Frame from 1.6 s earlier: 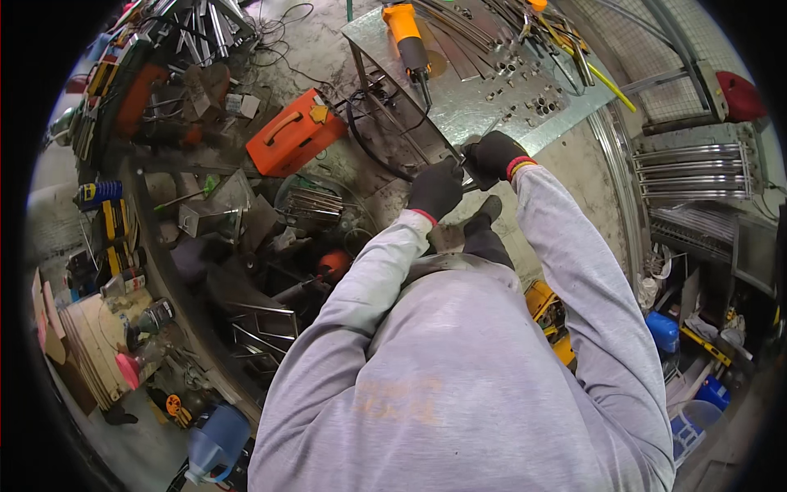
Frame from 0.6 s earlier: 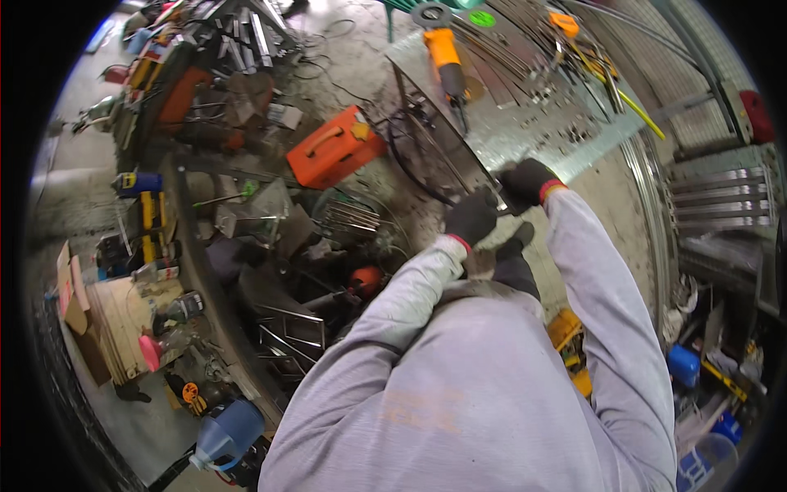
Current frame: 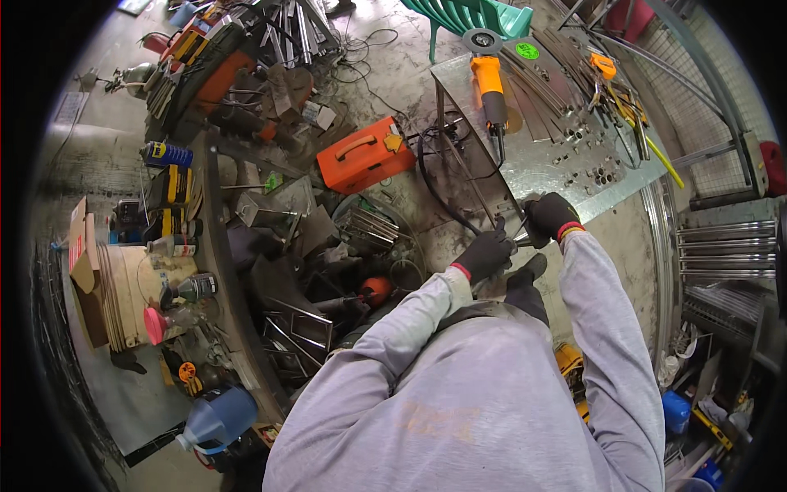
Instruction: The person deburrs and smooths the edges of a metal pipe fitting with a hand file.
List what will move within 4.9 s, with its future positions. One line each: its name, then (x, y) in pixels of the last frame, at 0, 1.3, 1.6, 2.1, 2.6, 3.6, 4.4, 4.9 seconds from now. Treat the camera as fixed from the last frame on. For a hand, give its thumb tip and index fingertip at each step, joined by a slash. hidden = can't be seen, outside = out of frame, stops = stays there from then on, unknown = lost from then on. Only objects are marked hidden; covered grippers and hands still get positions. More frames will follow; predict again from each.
thin round hand file: (518, 230) (514, 210) (516, 223) (514, 226) (518, 219) hidden (524, 236) (516, 228)
short steel pipe fitting: (525, 219) (523, 203) (526, 215) (525, 214) (525, 213) hidden hidden (524, 216)
left hand: (511, 244)/(512, 248) (510, 222)/(503, 221) (508, 230)/(505, 229) (508, 245)/(509, 246) (513, 231)/(510, 228) (521, 228)/(520, 225) (512, 249)/(513, 246) (511, 239)/(508, 242)

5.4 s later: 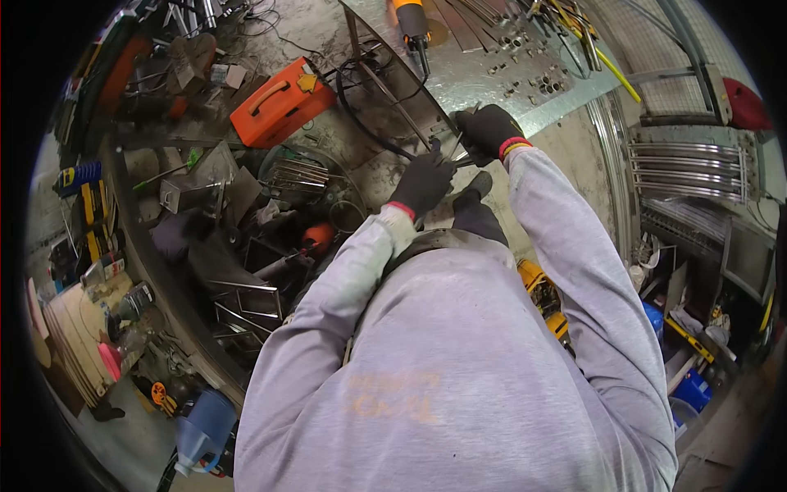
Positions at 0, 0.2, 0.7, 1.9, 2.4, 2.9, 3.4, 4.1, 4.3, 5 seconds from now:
thin round hand file: (453, 148) (449, 133) (460, 137) (456, 131) (455, 129) (453, 127) (448, 147) (450, 147) (450, 147) (399, 162)
left hand: (454, 170)/(446, 168) (448, 150)/(439, 149) (449, 152)/(446, 148) (450, 146)/(446, 146) (446, 145)/(442, 139) (458, 137)/(452, 135) (447, 164)/(439, 167) (456, 146)/(451, 146) (444, 163)/(442, 162) (453, 139)/(447, 136)
right hand: (462, 118)/(467, 138) (462, 115)/(470, 131) (469, 120)/(482, 140) (460, 115)/(468, 132) (459, 129)/(459, 123) (466, 115)/(478, 125) (459, 120)/(472, 132) (466, 128)/(469, 129) (463, 124)/(467, 125) (463, 122)/(475, 120)

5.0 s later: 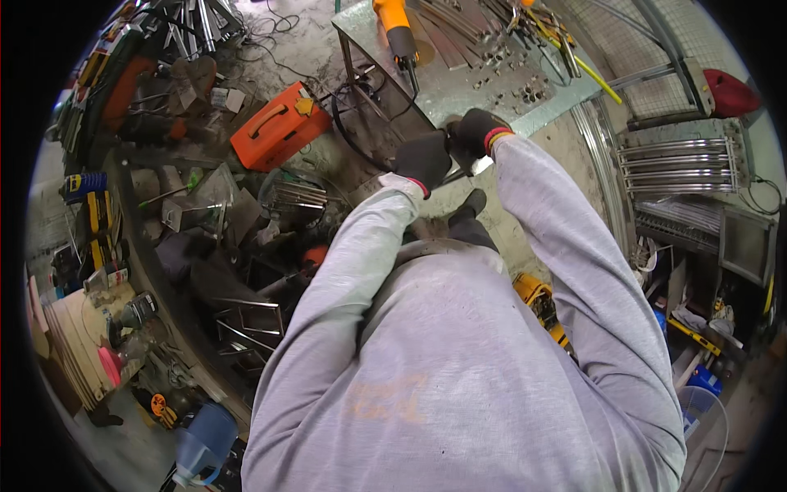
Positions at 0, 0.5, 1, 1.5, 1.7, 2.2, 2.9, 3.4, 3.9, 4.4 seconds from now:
thin round hand file: (395, 179) (363, 191) (358, 180) (379, 182) (379, 181) (383, 188) (393, 194) (389, 195) (387, 194) (422, 182)
short steel pipe fitting: hidden hidden (468, 161) (467, 180) (467, 175) (468, 158) (507, 181) (482, 194) (483, 179) (471, 147)
left hand: (444, 154)/(438, 152) (359, 232)/(361, 226) (355, 211)/(356, 220) (369, 212)/(366, 218) (366, 219)/(364, 220) (371, 226)/(370, 221) (378, 225)/(374, 222) (377, 227)/(375, 223) (372, 229)/(374, 222) (398, 212)/(398, 208)
right hand: (453, 137)/(464, 135) (448, 131)/(456, 142) (483, 145)/(464, 161) (479, 167)/(451, 177) (481, 163)/(452, 169) (472, 159)/(474, 165) (513, 168)/(500, 195) (507, 179)/(463, 183) (497, 181)/(475, 187) (479, 146)/(469, 155)

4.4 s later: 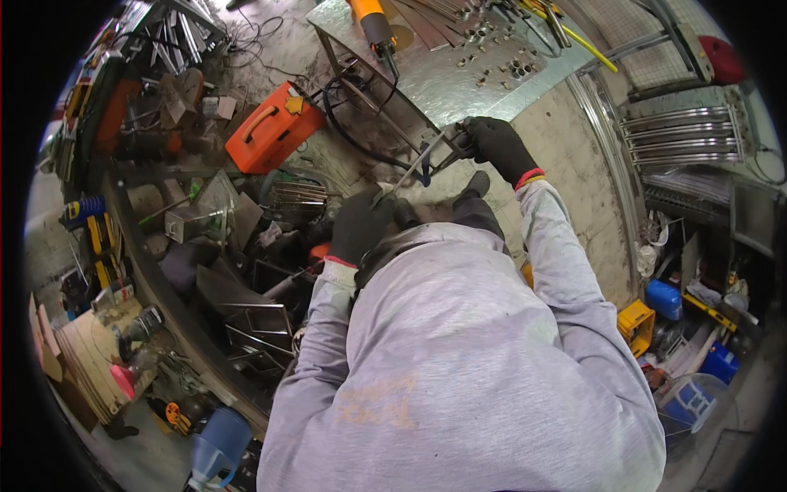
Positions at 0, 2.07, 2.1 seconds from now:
thin round hand file: (412, 169) (433, 165) (432, 167)
left hand: (390, 201)/(390, 197) (422, 209)/(420, 182) (421, 207)/(418, 180)
right hand: (468, 126)/(460, 136) (445, 121)/(464, 142) (446, 120)/(464, 142)

